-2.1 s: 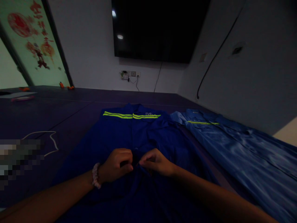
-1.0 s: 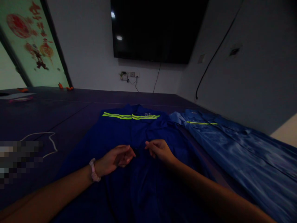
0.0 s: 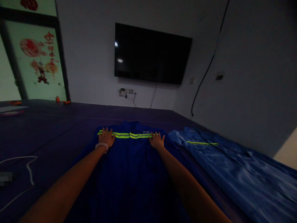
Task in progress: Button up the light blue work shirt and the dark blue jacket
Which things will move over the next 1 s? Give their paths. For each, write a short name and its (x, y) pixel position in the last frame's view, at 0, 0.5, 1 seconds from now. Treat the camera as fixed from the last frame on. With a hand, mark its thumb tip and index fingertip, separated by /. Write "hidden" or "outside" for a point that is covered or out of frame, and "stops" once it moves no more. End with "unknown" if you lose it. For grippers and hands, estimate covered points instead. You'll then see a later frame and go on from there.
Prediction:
left hand: (115, 136)/(112, 130) (107, 129)/(102, 125) (107, 129)/(102, 130)
right hand: (149, 138)/(152, 133) (155, 132)/(159, 127) (158, 132)/(159, 133)

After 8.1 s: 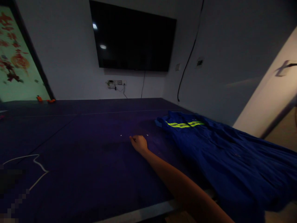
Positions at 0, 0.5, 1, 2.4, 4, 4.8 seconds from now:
dark blue jacket: (230, 158) (230, 158) (230, 158) (230, 158) (168, 163) (171, 169)
right hand: (130, 138)/(133, 144) (131, 137)/(133, 143) (131, 137)/(133, 144) (133, 138)/(133, 141) (131, 148)/(130, 140) (210, 130)/(209, 134)

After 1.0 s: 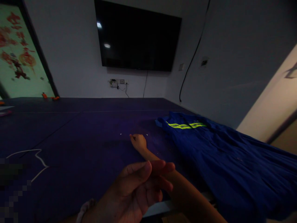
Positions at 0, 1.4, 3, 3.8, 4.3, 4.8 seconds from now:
dark blue jacket: (230, 161) (230, 161) (166, 163) (169, 169) (145, 148) (127, 165)
left hand: (154, 163)/(164, 166) (135, 136)/(136, 139) (126, 119)/(124, 121) (124, 115)/(123, 117) unknown
right hand: (131, 136)/(132, 142) (133, 137)/(133, 140) (130, 147)/(130, 138) (211, 132)/(211, 135) (220, 88)/(215, 94) (160, 130)/(164, 128)

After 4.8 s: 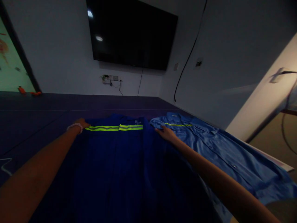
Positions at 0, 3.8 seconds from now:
dark blue jacket: (122, 170) (123, 161)
light blue work shirt: (227, 158) (219, 146)
left hand: (91, 120)/(85, 121) (130, 155)/(130, 147)
right hand: (157, 130)/(160, 128) (176, 121)/(173, 125)

